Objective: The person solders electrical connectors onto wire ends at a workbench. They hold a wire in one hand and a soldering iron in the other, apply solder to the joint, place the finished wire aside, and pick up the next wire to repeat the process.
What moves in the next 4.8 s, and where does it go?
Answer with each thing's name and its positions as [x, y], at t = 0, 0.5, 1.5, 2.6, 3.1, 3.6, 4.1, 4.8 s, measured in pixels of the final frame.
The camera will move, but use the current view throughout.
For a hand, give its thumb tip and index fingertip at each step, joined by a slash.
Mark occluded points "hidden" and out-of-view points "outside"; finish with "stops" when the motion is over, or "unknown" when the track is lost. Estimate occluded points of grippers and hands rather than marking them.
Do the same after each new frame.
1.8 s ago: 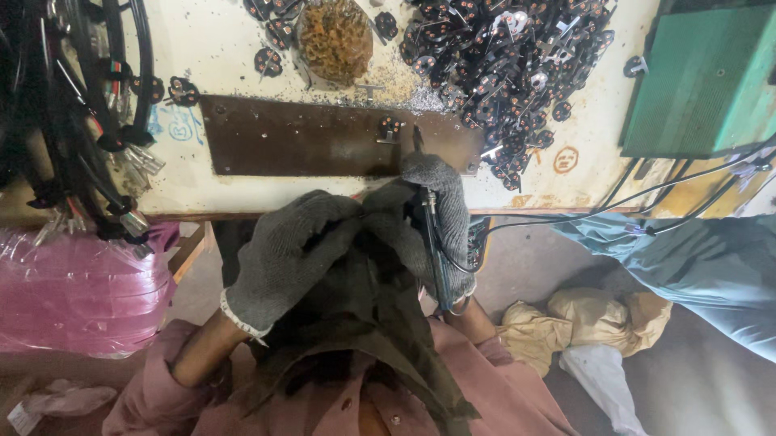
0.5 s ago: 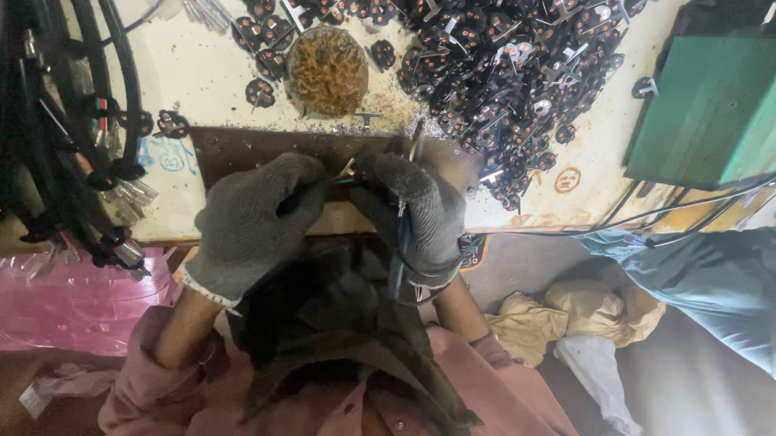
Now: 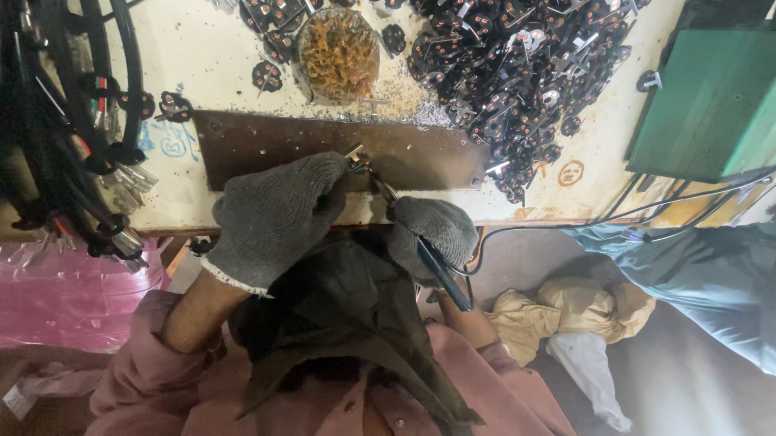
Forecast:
blue-handled soldering iron: [420, 240] [412, 239] [409, 240] [465, 253] [423, 221] [418, 237] [430, 228] [422, 225]
black cable with red and green wires: [344, 173] [346, 177] [347, 176] [346, 180] [327, 181] [354, 197] [354, 200] [343, 199]
round black connector with metal pin: [360, 161] [360, 161] [360, 163] [357, 167] [334, 172] [360, 186] [347, 171] [323, 157]
left hand: [336, 191]/[340, 164] [354, 183]/[353, 162] [351, 194]/[351, 169] [352, 187]/[346, 181] [335, 185]/[335, 182] [340, 221]/[344, 203] [349, 214]/[350, 208] [345, 196]/[337, 185]
right hand: [403, 221]/[394, 216] [397, 215]/[388, 210] [390, 216]/[390, 213] [436, 202]/[439, 178] [376, 205]/[388, 186] [372, 227]/[368, 201] [374, 213]/[379, 203] [391, 193]/[390, 176]

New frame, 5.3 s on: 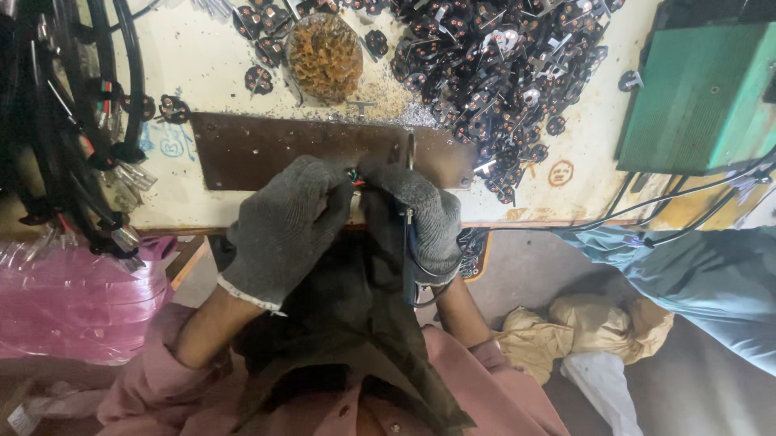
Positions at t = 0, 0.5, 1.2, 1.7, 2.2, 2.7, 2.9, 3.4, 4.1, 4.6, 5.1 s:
blue-handled soldering iron: [407, 220] [406, 218] [423, 242] [407, 252] [402, 252] [407, 246] [414, 241] [407, 152] [409, 213] [423, 212] [431, 206]
black cable with red and green wires: [349, 183] [349, 186] [349, 182] [349, 185] [349, 186] [351, 183] [352, 186] [307, 173] [304, 170] [307, 172] [327, 156]
round black connector with metal pin: [355, 176] [359, 176] [358, 178] [357, 178] [356, 178] [357, 177] [360, 181] [315, 172] [313, 169] [313, 170] [340, 132]
round black connector with metal pin: [376, 44] [376, 44] [376, 44] [376, 44] [376, 44] [376, 44] [376, 44] [373, 41] [378, 114] [382, 161] [363, 188]
left hand: [346, 193]/[337, 184] [346, 200]/[343, 177] [342, 190]/[338, 181] [347, 202]/[345, 183] [348, 202]/[348, 181] [348, 198]/[345, 185] [347, 198]/[345, 182] [300, 181]/[298, 184] [299, 178]/[300, 178] [298, 180]/[298, 182] [350, 213]/[348, 166]
right hand: [392, 195]/[386, 175] [394, 196]/[388, 172] [392, 231]/[395, 211] [381, 239]/[389, 224] [382, 238]/[382, 224] [377, 235]/[391, 222] [385, 221]/[398, 209] [402, 113]/[409, 80] [393, 187]/[393, 159] [394, 181]/[402, 158] [381, 189]/[411, 156]

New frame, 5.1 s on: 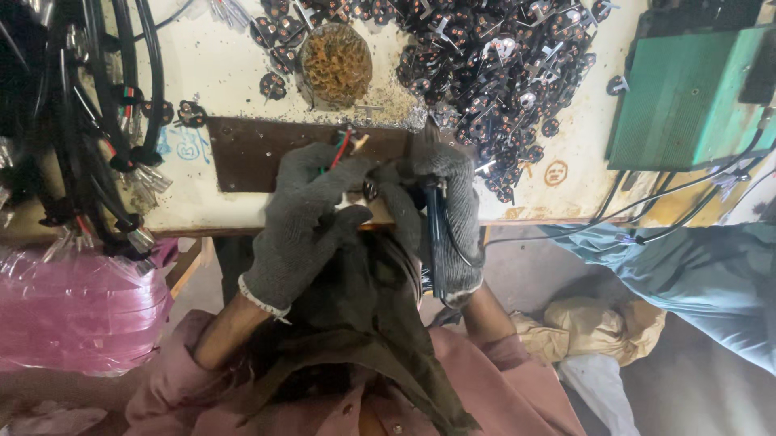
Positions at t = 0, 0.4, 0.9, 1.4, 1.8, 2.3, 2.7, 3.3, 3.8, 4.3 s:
blue-handled soldering iron: [434, 206] [424, 221] [438, 220] [403, 214] [460, 212] [449, 208] [454, 239] [429, 232] [409, 251] [408, 252]
black cable with red and green wires: [336, 159] [356, 181] [331, 176] [334, 188] [382, 153] [82, 37] hidden hidden hidden hidden
round black connector with metal pin: [348, 136] [365, 164] [343, 169] [380, 164] [422, 159] hidden hidden hidden hidden hidden
round black connector with metal pin: [371, 189] [368, 208] [399, 162] [400, 159] stops
black cable with red and green wires: hidden hidden hidden hidden hidden hidden [384, 220] [349, 223] [340, 217] [335, 226]
left hand: [358, 214]/[356, 168] [372, 227]/[360, 197] [331, 193]/[331, 170] [345, 212]/[354, 194] [359, 169]/[362, 120] [90, 104]/[58, 67] [335, 263]/[349, 220] [336, 237]/[340, 213] [322, 252]/[336, 220] [334, 242]/[336, 226]
right hand: [386, 191]/[414, 159] [388, 199]/[401, 167] [404, 194]/[406, 184] [397, 201]/[396, 184] [430, 173]/[436, 167] [422, 178]/[426, 186] [444, 200]/[432, 190] [390, 232]/[391, 205] [352, 232]/[351, 218] [353, 253]/[350, 229]

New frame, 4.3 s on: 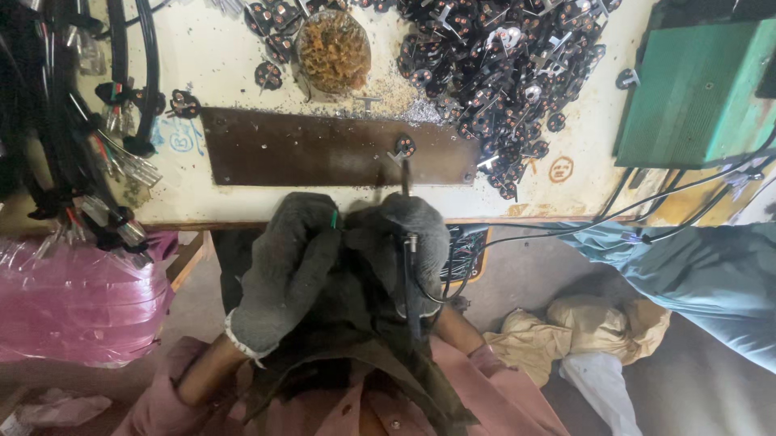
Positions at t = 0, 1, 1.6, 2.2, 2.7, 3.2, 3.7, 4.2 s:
blue-handled soldering iron: [409, 248] [421, 250] [436, 237] [439, 234] [446, 229] [431, 206] [435, 206] [425, 239]
round black connector with metal pin: [404, 147] [404, 147] [404, 147] [404, 147] [404, 147] [395, 156] [368, 160] [371, 160]
black cable with red and green wires: [333, 220] [356, 229] [364, 224] [368, 228] [374, 223] [316, 97] [356, 171] [359, 173]
left hand: [332, 237]/[334, 221] [348, 245]/[358, 240] [346, 237]/[353, 227] [362, 242]/[362, 227] [367, 238]/[365, 217] [341, 90]/[330, 84] [352, 192]/[348, 170] [360, 186]/[354, 171]
right hand: [353, 248]/[349, 224] [376, 235]/[378, 224] [373, 235]/[376, 210] [380, 233]/[388, 207] [387, 231]/[402, 209] [385, 178]/[407, 145] [387, 191]/[413, 165] [392, 223]/[404, 207]

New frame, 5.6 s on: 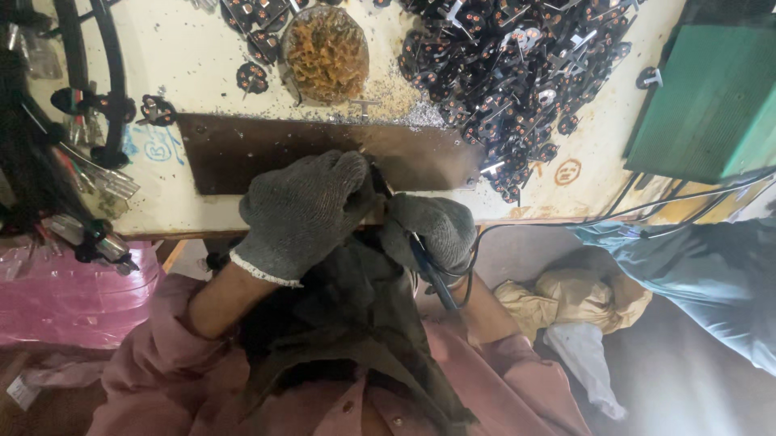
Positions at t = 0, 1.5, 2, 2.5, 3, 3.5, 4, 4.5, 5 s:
blue-handled soldering iron: [415, 242] [440, 217] [383, 252] [415, 228] [432, 226] [422, 224] [406, 242] [423, 222] [415, 224]
round black connector with metal pin: [369, 162] [355, 172] [353, 161] [353, 166] [349, 184] [353, 191] stops
black cable with red and green wires: [360, 177] [342, 187] [335, 182] [338, 185] [346, 199] [348, 203] [350, 208] [356, 208] [360, 208]
left hand: [368, 193]/[355, 175] [352, 193]/[346, 176] [350, 180]/[334, 180] [356, 189]/[332, 179] [333, 211]/[337, 192] [335, 218]/[336, 198] [335, 220]/[340, 203] [342, 224]/[342, 205] [344, 223]/[344, 211]
right hand: [386, 219]/[396, 212] [419, 203]/[424, 186] [363, 213]/[363, 194] [365, 215]/[369, 195] [360, 220]/[366, 205] [368, 215]/[378, 192] [372, 216]/[367, 201] [383, 207]/[381, 188] [377, 217]/[387, 190]

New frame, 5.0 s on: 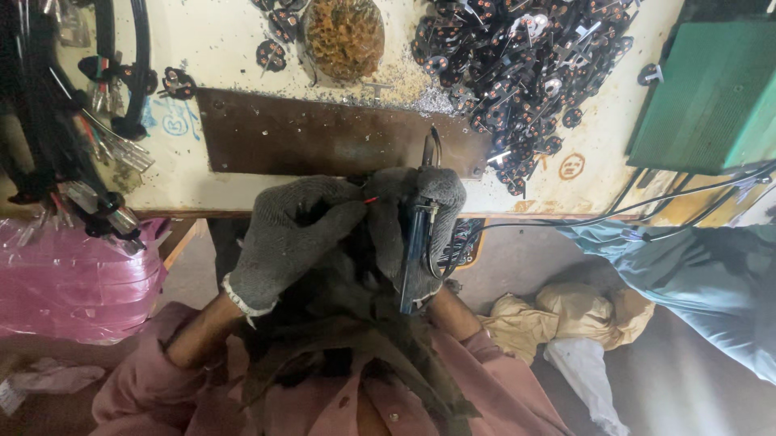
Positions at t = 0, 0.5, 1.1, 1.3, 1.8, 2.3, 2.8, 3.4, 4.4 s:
blue-handled soldering iron: [420, 222] [425, 215] [451, 218] [436, 214] [436, 232] [459, 220] [412, 206] [410, 204] [429, 233]
round black connector with metal pin: [362, 176] [363, 173] [361, 174] [367, 182] [380, 175] [377, 167] stops
black cable with red and green wires: [366, 201] [368, 194] [362, 194] [370, 203] [376, 189] [306, 49] [368, 190] [368, 171] [369, 167]
left hand: [352, 211]/[352, 200] [351, 206]/[353, 190] [349, 207]/[351, 192] [356, 213]/[358, 202] [361, 191]/[360, 179] [325, 38]/[306, 40] [352, 200]/[352, 183] [361, 177]/[360, 163] [363, 175]/[358, 160]
right hand: [381, 214]/[392, 187] [379, 205]/[397, 175] [399, 187]/[411, 174] [383, 199]/[389, 182] [396, 200]/[404, 194] [415, 171]/[433, 167] [382, 189]/[389, 161] [388, 189]/[396, 161] [388, 229]/[403, 207]

